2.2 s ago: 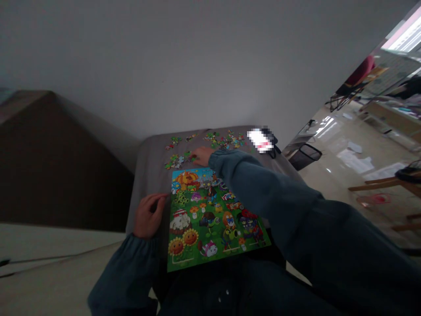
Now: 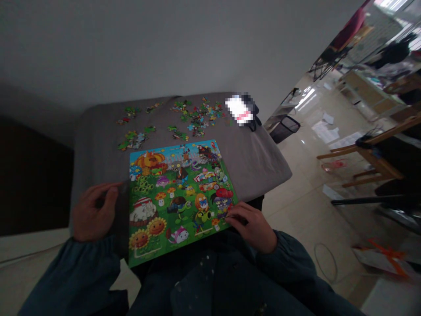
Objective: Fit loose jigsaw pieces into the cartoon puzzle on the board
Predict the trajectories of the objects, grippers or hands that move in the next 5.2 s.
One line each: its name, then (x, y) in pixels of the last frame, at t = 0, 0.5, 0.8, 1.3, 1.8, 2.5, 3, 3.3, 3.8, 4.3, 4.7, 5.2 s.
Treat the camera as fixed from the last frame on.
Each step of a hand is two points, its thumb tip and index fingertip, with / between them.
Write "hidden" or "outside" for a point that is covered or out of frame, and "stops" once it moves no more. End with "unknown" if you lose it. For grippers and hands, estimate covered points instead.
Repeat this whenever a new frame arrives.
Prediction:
blue and orange jigsaw piece: (130, 141) (130, 141) (130, 141) (130, 141) (130, 141) (130, 141) (124, 145) (121, 157) (202, 237) (208, 206) (204, 203) (201, 204)
green patterned jigsaw piece: (122, 146) (122, 146) (122, 146) (122, 146) (122, 146) (122, 146) (116, 146) (111, 157) (194, 238) (102, 211) (100, 208) (99, 209)
left hand: (114, 189)/(118, 184) (115, 189)/(118, 184) (115, 189)/(119, 184) (115, 188)/(118, 184) (116, 188)/(120, 184) (121, 153)/(120, 145) (115, 134)/(111, 131) (129, 156)/(121, 155) (199, 243)/(200, 233) (120, 208)/(111, 199) (114, 205)/(106, 196) (114, 205)/(107, 196)
right hand: (227, 219)/(225, 218) (227, 217)/(222, 212) (228, 219)/(222, 208) (228, 233)/(222, 219) (229, 233)/(224, 219) (254, 190)/(249, 186) (249, 188)/(245, 186) (252, 190)/(248, 186) (206, 240)/(199, 232) (212, 208)/(205, 201) (209, 203)/(201, 197) (204, 208)/(204, 209)

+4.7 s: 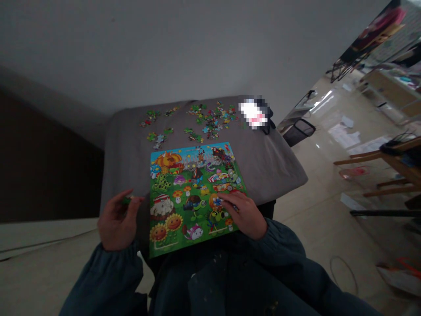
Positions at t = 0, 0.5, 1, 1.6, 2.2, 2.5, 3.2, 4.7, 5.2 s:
green patterned jigsaw piece: (126, 200) (126, 201) (127, 201) (127, 200) (127, 199) (135, 203) (154, 214) (224, 214) (221, 218)
right hand: (223, 202)/(216, 196) (219, 206)/(219, 208) (224, 205)/(222, 198) (217, 230)/(213, 212) (217, 228)/(216, 207) (215, 228)/(215, 207) (225, 228)/(220, 210) (229, 232)/(230, 211) (233, 227)/(224, 220)

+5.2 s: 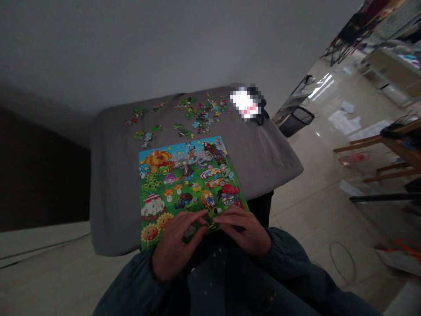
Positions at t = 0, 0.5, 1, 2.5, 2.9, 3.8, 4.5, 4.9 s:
green patterned jigsaw piece: (211, 216) (216, 189) (216, 187) (222, 195) (222, 194) (221, 193) stops
left hand: (199, 224)/(202, 210) (125, 204)/(123, 197) (126, 204)/(125, 197) (126, 205)/(128, 200) stops
right hand: (223, 224)/(214, 218) (218, 188)/(213, 186) (218, 187)/(211, 181) (221, 204)/(219, 196) (223, 201)/(219, 194) (222, 199)/(220, 194) (221, 201)/(215, 192) (221, 202)/(214, 193)

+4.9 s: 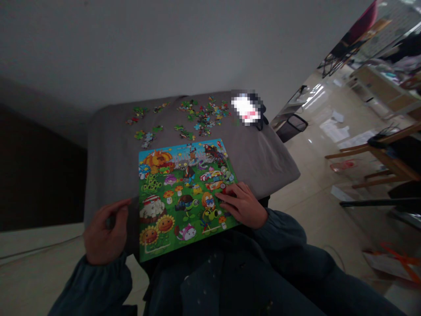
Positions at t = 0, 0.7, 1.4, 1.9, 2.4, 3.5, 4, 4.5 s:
right hand: (221, 205)/(215, 196) (220, 212)/(213, 205) (204, 199)/(199, 182) (208, 165)/(203, 154) (192, 141)/(186, 135) unknown

